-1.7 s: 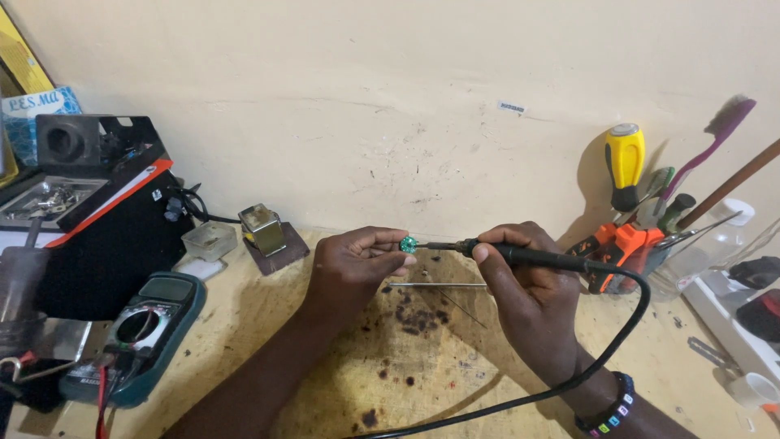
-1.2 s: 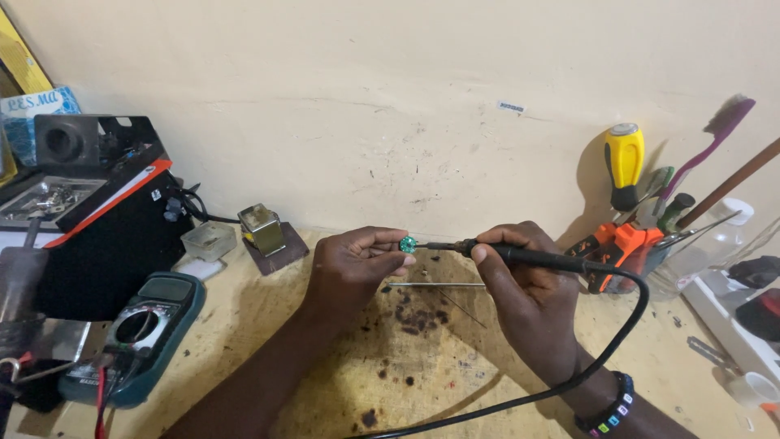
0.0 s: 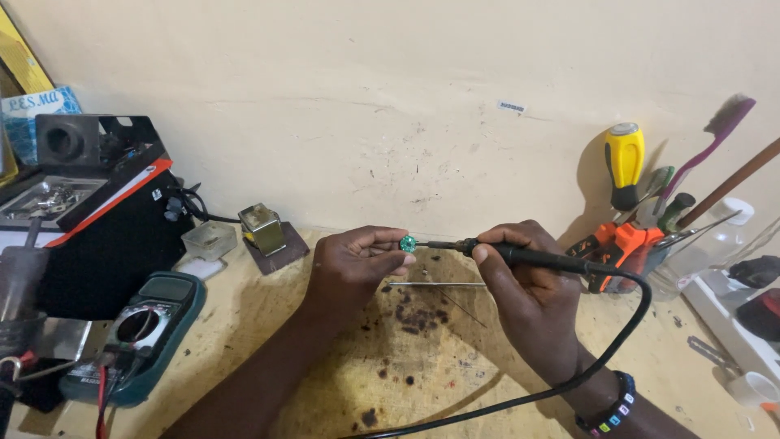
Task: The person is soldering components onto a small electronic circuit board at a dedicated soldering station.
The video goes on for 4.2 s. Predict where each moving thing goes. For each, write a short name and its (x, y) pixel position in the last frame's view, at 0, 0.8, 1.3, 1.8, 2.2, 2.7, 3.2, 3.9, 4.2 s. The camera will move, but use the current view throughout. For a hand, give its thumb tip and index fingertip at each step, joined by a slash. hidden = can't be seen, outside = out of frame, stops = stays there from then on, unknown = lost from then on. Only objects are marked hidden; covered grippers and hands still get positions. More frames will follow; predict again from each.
small round green circuit board: (407, 244) (409, 242) (418, 251) (419, 253) (431, 310) (431, 320) stops
black soldering iron: (512, 254) (525, 244) (520, 244) (521, 244) (517, 242) (512, 241) (317, 200) (482, 191) (504, 224)
left hand: (410, 258)/(409, 235) (409, 256)/(410, 232) (415, 265)/(421, 240) (415, 268)/(423, 242) (424, 312)/(440, 302) (385, 235)/(391, 234) (256, 183)/(255, 177) (318, 206)/(321, 200) (366, 257)/(365, 248)
right hand: (484, 247)/(482, 241) (498, 234)/(496, 234) (491, 235)/(490, 238) (491, 235)/(490, 236) (491, 233)/(489, 238) (486, 232)/(485, 239) (295, 205)/(296, 208) (463, 182)/(461, 189) (491, 213)/(485, 218)

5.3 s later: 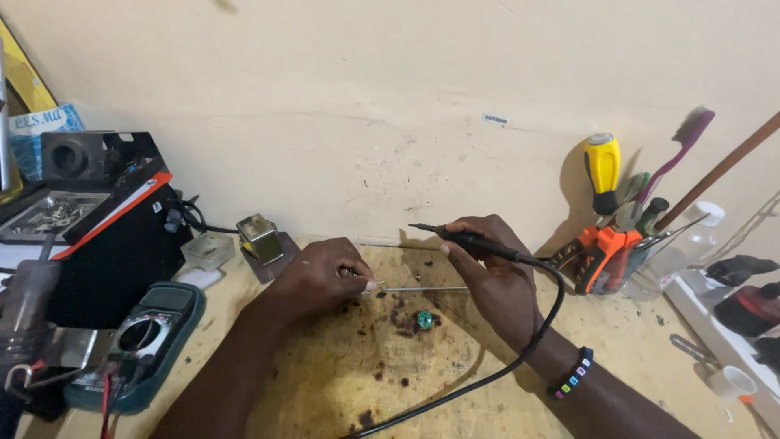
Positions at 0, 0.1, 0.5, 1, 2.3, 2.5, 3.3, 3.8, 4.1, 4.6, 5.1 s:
black soldering iron: (473, 241) (471, 245) (464, 252) (336, 145) outside stops
small silver solder clump: (373, 285) (375, 292) (357, 303) stops
short black cable with exposed wires: (189, 213) (189, 213) (189, 213) (189, 213) (189, 213) (189, 213) (180, 208) (226, 159) (278, 149) (329, 190) (329, 213)
thin black looped cable: (194, 219) (194, 219) (194, 219) (194, 219) (194, 219) (194, 219) (193, 207) (193, 197) (205, 182) (199, 203) (199, 203)
left hand: (368, 282)/(372, 279) (371, 284)/(376, 280) (380, 268)/(374, 273) (365, 239)/(334, 263) (354, 240)/(336, 266) (363, 233)/(338, 268) (335, 230)/(338, 234) (336, 223)/(340, 217) (295, 196)/(305, 183) (302, 195)/(307, 183) (339, 215)/(343, 210)
right hand: (441, 240)/(449, 222) (442, 239)/(447, 224) (439, 250)/(433, 245) (286, 144)/(298, 162) (318, 188)/(303, 133) (404, 216)/(391, 191) (180, 207)/(168, 206) (244, 162)/(238, 151) (298, 164)/(291, 151) (343, 182)/(338, 179) (385, 208)/(365, 187)

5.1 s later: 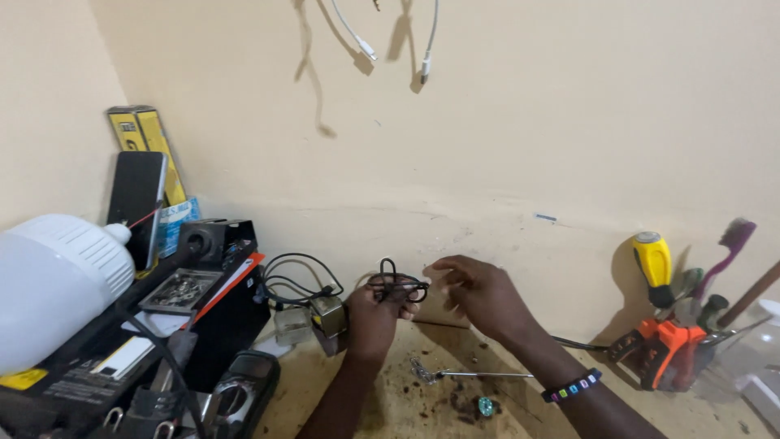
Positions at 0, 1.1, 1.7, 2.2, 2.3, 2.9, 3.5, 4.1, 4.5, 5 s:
short black cable with exposed wires: (397, 285) (436, 297) (448, 302) (425, 310) (422, 298) (457, 324) (440, 325) (444, 336) stops
thin black looped cable: (299, 278) (263, 248) (266, 274) (270, 282) stops
left hand: (409, 289)/(413, 284) (333, 326)/(337, 328) (367, 298)/(373, 291) (416, 303)/(418, 312) (411, 301)/(416, 309) (425, 308)/(433, 299) (431, 317)/(434, 297) (446, 316)/(447, 310) (444, 317)/(447, 312) (453, 321)/(454, 322)
right hand: (454, 286)/(435, 267) (276, 253)/(277, 253) (267, 271)/(249, 262) (360, 251)/(344, 254) (401, 241)/(386, 244) (480, 297)/(471, 302) (477, 298)/(470, 303) (475, 305)/(469, 308) (472, 318)/(470, 314) (482, 314)/(480, 314)

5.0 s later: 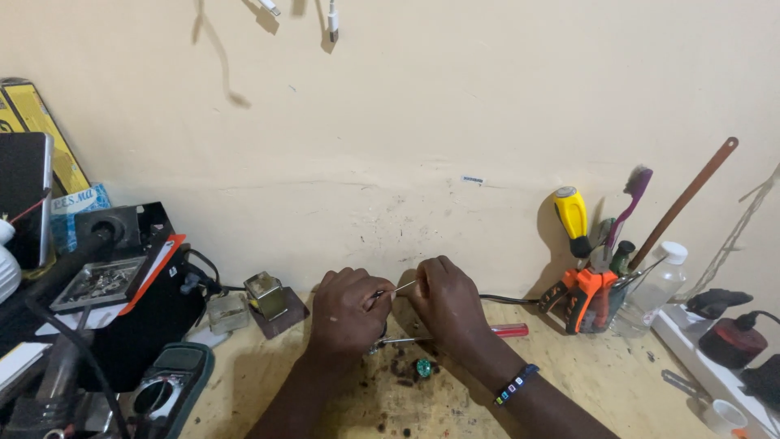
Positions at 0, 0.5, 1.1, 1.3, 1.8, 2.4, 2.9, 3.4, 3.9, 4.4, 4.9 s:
short black cable with exposed wires: (378, 305) (392, 298) (354, 320) (350, 317) (356, 320) (365, 318) (370, 305) (385, 297) (367, 329) stops
left hand: (391, 292)/(391, 293) (397, 292)/(403, 297) (354, 278)/(358, 273) (348, 279)/(350, 272) (356, 280)/(359, 274) (371, 284)/(375, 275) (387, 291)/(392, 287) (399, 291)/(408, 289) (379, 293)/(385, 288) (381, 291)/(385, 288) (387, 292)/(389, 288)
right hand: (422, 282)/(420, 282) (431, 278)/(430, 279) (428, 281)/(431, 281) (434, 296)/(440, 299) (394, 303)/(394, 288) (402, 290)/(400, 287) (405, 290)/(402, 286) (410, 283)/(409, 285) (436, 275)/(438, 279) (407, 292)/(403, 287) (405, 305)/(399, 301)

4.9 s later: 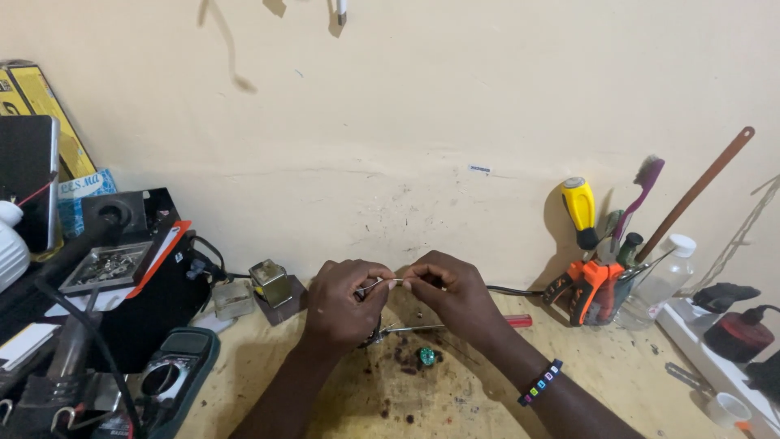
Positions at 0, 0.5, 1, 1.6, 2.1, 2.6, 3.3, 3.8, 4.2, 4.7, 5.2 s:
short black cable with exposed wires: (373, 315) (373, 317) (373, 319) (374, 319) (374, 318) (375, 322) (341, 303) (326, 322) (371, 325) (378, 316) (375, 313)
left hand: (392, 279)/(394, 275) (393, 280)/(394, 275) (396, 281)/(398, 283) (394, 285)/(393, 282) (393, 283)/(392, 281) (398, 284)/(396, 286) (273, 231)/(280, 231) (208, 241)/(212, 238) (371, 280)/(364, 278) (369, 272)/(369, 276) (365, 267)/(364, 271)
right hand: (410, 293)/(404, 288) (412, 282)/(404, 280) (410, 280)/(404, 279) (411, 280)/(403, 279) (409, 290)/(407, 283) (410, 285)/(407, 284) (463, 256)/(455, 252) (406, 307)/(399, 304) (330, 261)/(325, 257) (228, 372)/(201, 375) (206, 393)/(152, 360)

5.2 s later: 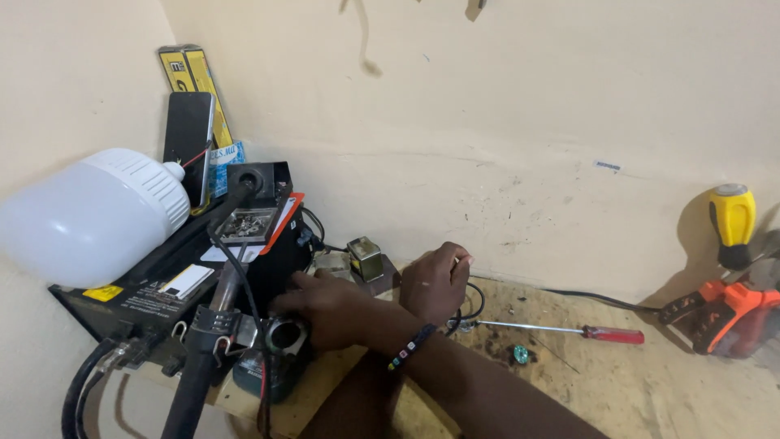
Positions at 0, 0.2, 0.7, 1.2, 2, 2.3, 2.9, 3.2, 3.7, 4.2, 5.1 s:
short black cable with exposed wires: (470, 302) (477, 302) (483, 305) (460, 336) (488, 307) (478, 306) (460, 305) (409, 306) (478, 311) (496, 318) (490, 317)
dark green multimeter: (283, 335) (325, 348) (288, 332) stops
small metal transformer: (366, 257) (366, 257) (373, 254) (382, 251) (404, 260) stops
small clear plastic box: (330, 265) (330, 265) (330, 265) (330, 265) (328, 271) (315, 251) (340, 284) stops
left hand: (464, 256)/(461, 260) (475, 264)/(468, 265) (480, 264)/(470, 265) (473, 278)/(467, 280) (490, 278)/(480, 279) (490, 283)/(486, 289) (467, 265)/(463, 261) (410, 238)/(404, 240) (498, 265)/(497, 262) (527, 274)/(531, 274) (514, 282)/(512, 281)
right hand: (312, 351)/(272, 313) (360, 338)/(319, 323) (348, 277)/(327, 258) (387, 262)/(370, 233) (335, 275)/(324, 261) (333, 249)/(304, 230) (362, 261)/(347, 254) (460, 244)/(445, 236) (540, 285)/(529, 276) (535, 280)/(531, 275) (542, 280)/(539, 279)

